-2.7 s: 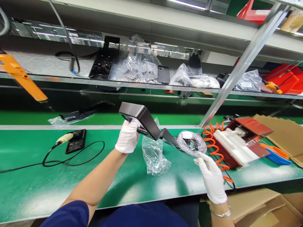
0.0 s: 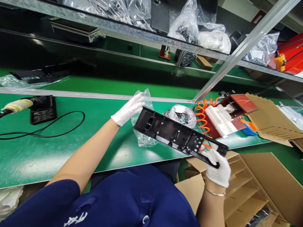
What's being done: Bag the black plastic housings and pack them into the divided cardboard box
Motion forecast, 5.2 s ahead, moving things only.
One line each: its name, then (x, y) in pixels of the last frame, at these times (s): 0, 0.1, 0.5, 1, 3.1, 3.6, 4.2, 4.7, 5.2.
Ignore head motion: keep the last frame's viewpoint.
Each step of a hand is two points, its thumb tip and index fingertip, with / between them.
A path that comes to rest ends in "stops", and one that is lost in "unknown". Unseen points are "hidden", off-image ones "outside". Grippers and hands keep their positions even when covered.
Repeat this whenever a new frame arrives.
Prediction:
black plastic housing: hidden (192, 135) (201, 140) (187, 130) (165, 128) (148, 122) (148, 127) stops
clear plastic bag: (144, 119) (144, 118) (133, 109) (132, 106) (144, 104) (145, 119) (150, 129) stops
left hand: (143, 105)/(142, 99) (143, 108)/(138, 103) (136, 117)/(133, 112) (136, 124)/(133, 121) (159, 124)/(161, 122) (171, 142)/(174, 139) (160, 151)/(164, 148) (130, 122)/(134, 117) (136, 136)/(143, 130)

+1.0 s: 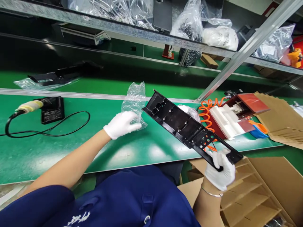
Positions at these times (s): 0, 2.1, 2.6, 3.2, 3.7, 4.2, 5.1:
black plastic housing: (190, 131) (167, 128) (150, 123) (151, 127) (150, 126) (149, 126) (147, 127)
clear plastic bag: (134, 106) (146, 105) (145, 120) (151, 129) (151, 128) (152, 129) (146, 127)
left hand: (138, 125)/(136, 122) (161, 125)/(163, 122) (174, 143)/(177, 140) (162, 152)/(166, 149) (133, 122)/(137, 117) (139, 136)/(146, 130) (131, 123)/(135, 121)
right hand: (223, 157)/(225, 157) (187, 144)/(191, 147) (170, 138)/(170, 139) (178, 145)/(180, 141) (189, 141)/(188, 140) (187, 141)/(185, 141) (158, 138)/(156, 134)

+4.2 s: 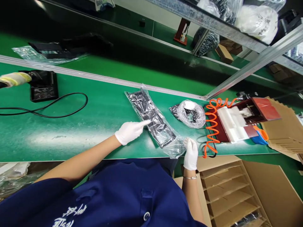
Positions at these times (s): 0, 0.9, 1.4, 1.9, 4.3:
black plastic housing: (151, 118) (151, 121) (144, 125) (216, 105) hidden
clear plastic bag: (155, 123) (151, 121) (142, 123) (216, 93) hidden
black plastic housing: (66, 49) (66, 49) (66, 49) hidden (134, 60)
left hand: (140, 128)/(147, 122) (134, 113)/(138, 111) (149, 112)/(160, 118) (176, 118)/(185, 123) (131, 75)/(128, 78)
right hand: (189, 140)/(187, 139) (161, 133)/(158, 128) (160, 155)/(160, 155) (199, 166)/(212, 160) (165, 110)/(168, 105)

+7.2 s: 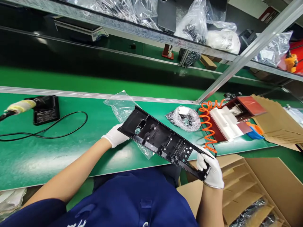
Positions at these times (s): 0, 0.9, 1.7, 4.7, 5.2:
black plastic housing: (165, 140) (164, 149) (160, 148) (131, 131) (136, 129)
left hand: (138, 131)/(139, 122) (121, 126)/(126, 118) (120, 125)/(124, 117) (111, 107)/(128, 107) (116, 105)/(133, 106)
right hand: (202, 155)/(198, 148) (216, 151)/(202, 150) (213, 150)/(200, 149) (180, 119)/(181, 118) (190, 121)/(187, 119)

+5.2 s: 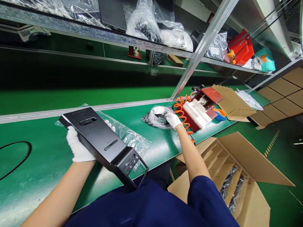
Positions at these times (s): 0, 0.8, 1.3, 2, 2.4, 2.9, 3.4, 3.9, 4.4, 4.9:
black plastic housing: (105, 144) (110, 141) (110, 143) (129, 140) (127, 140) (127, 139) (108, 138) (116, 140) (118, 140) (119, 140)
small black plastic insert: hidden hidden (163, 115) (118, 115) (122, 112) (147, 123) (135, 131) (136, 129) (140, 123) (138, 128)
left hand: (66, 123)/(95, 118) (72, 123)/(99, 117) (75, 123)/(103, 117) (108, 117)/(119, 116) (106, 115)/(120, 114) (105, 117)/(122, 115) (85, 114)/(106, 109) (92, 116)/(115, 112) (94, 115)/(116, 112) (94, 115)/(118, 112)
right hand: (167, 118)/(164, 117) (165, 118)/(163, 117) (163, 113)/(161, 114) (120, 113)/(121, 116) (124, 111)/(122, 110) (147, 123)/(146, 123) (135, 133)/(131, 132) (131, 129)/(133, 131) (143, 114)/(133, 119) (136, 123)/(133, 123)

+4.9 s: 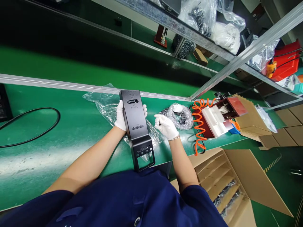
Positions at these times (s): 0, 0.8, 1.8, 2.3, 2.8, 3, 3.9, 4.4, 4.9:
black plastic housing: (137, 129) (138, 129) (139, 129) (139, 129) (140, 129) (140, 129) (140, 132) (141, 131) (202, 136)
small black plastic insert: (158, 123) (157, 118) (141, 104) (134, 102) (136, 100) (133, 101) hidden hidden hidden
left hand: (120, 100)/(141, 102) (122, 100)/(143, 102) (124, 99)/(142, 101) (126, 100)/(139, 100) (125, 101)/(138, 100) (125, 101)/(137, 100) (124, 102)/(138, 101) (120, 100)/(139, 99) (165, 136)/(163, 125)
right hand: (158, 118)/(154, 117) (158, 110)/(156, 113) (142, 103)/(143, 105) (134, 102)/(139, 104) (134, 97)/(135, 94) (131, 98)/(133, 96) (131, 99)/(134, 95) (157, 161)/(157, 152) (225, 174)/(227, 166)

